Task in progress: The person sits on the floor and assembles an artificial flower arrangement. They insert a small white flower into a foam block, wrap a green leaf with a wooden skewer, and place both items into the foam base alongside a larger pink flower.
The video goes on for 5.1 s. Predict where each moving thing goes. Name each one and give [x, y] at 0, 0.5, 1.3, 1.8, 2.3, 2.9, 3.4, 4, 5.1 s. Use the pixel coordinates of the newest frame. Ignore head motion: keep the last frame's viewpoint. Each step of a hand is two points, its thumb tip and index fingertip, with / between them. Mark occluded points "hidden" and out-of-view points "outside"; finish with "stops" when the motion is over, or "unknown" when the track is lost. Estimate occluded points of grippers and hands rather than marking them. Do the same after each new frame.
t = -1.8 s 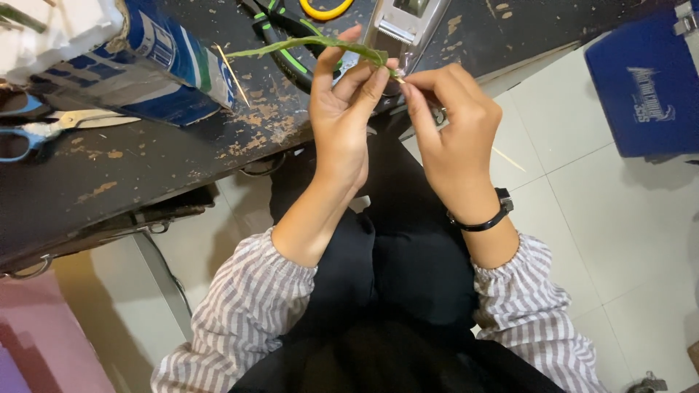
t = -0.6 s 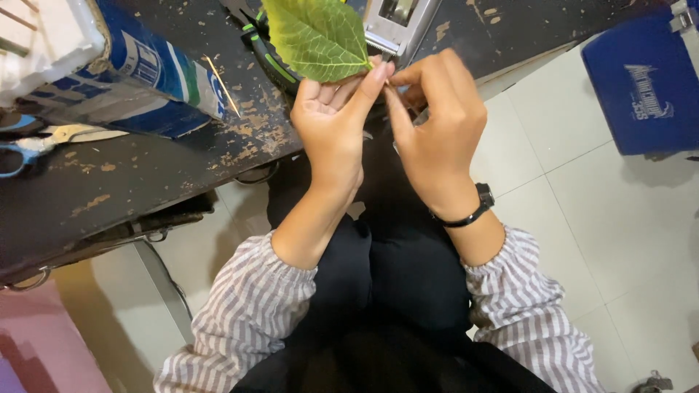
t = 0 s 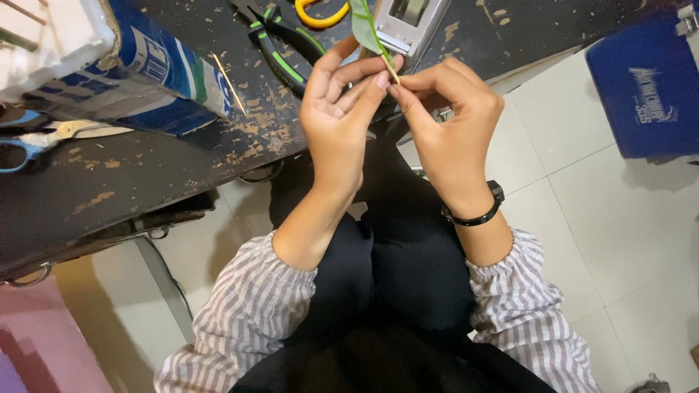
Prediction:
green artificial leaf on wooden skewer: [368, 31] outside [325, 31] [358, 5] [347, 9] [338, 19] [349, 3] [333, 28] [251, 133]
left hand: [385, 80]/[357, 39] [393, 60]/[364, 47] [387, 78]/[370, 61] [390, 77]/[374, 59] [398, 72]/[381, 53] [395, 69]/[373, 57] [387, 66]/[378, 58] [394, 74]/[356, 53] [352, 120]/[307, 92]
right hand: [393, 80]/[397, 88] [395, 77]/[400, 83] [409, 83]/[409, 84] [409, 76]/[417, 75] [417, 88]/[415, 93] [407, 82]/[404, 85] [410, 77]/[408, 84] [409, 80]/[409, 82] [373, 121]/[367, 120]

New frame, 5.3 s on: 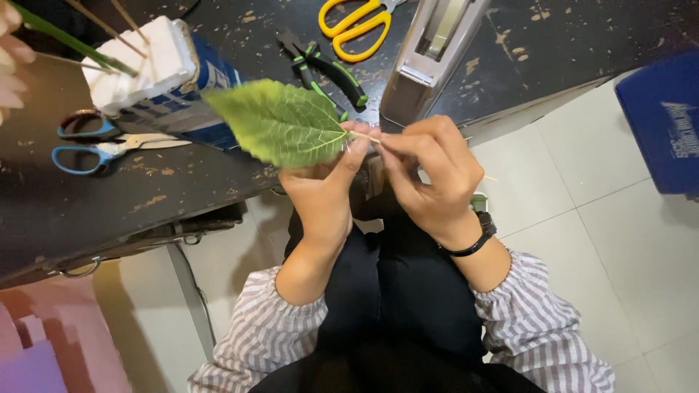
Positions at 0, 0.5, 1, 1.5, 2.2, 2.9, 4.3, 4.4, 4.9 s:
green artificial leaf on wooden skewer: [286, 126] [275, 175] [281, 153] [286, 131] [283, 124] [123, 209] [98, 230] [102, 222] [88, 214]
left hand: [374, 139]/[347, 121] [369, 147]/[328, 133] [364, 155]/[333, 140] [353, 154]/[339, 144] [337, 171]/[326, 190] [205, 199]/[199, 185] [212, 205]/[214, 203] [223, 204]/[226, 192] [206, 206]/[202, 201]
right hand: [382, 137]/[380, 138] [340, 150]/[349, 150] [360, 139]/[363, 139] [364, 139]/[361, 144] [335, 167]/[337, 163] [272, 201]/[263, 203] [264, 213]/[259, 218] [264, 209]/[263, 211] [263, 211]/[257, 212]

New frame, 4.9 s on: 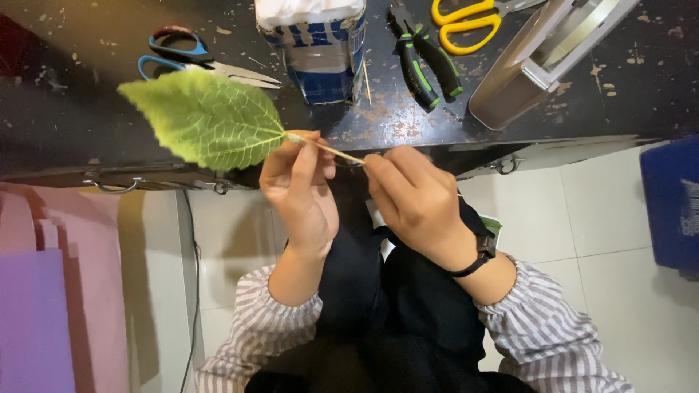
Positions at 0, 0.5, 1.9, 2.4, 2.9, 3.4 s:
green artificial leaf on wooden skewer: [214, 120] [18, 20] [150, 113] [220, 131] [268, 128] [265, 130]
black and green cutting pliers: [422, 58] [422, 58] [404, 145] [405, 147] [415, 147] [418, 146]
left hand: [311, 146]/[310, 140] [215, 69]/[192, 53] [257, 87]/[256, 79] [304, 104]/[301, 103] [361, 102]/[362, 93] [354, 101]/[354, 94]
right hand: [374, 163]/[366, 163] [348, 147]/[350, 110] [410, 136]/[410, 169] [415, 138]/[407, 170] [423, 137]/[408, 148] [423, 130]/[421, 153]

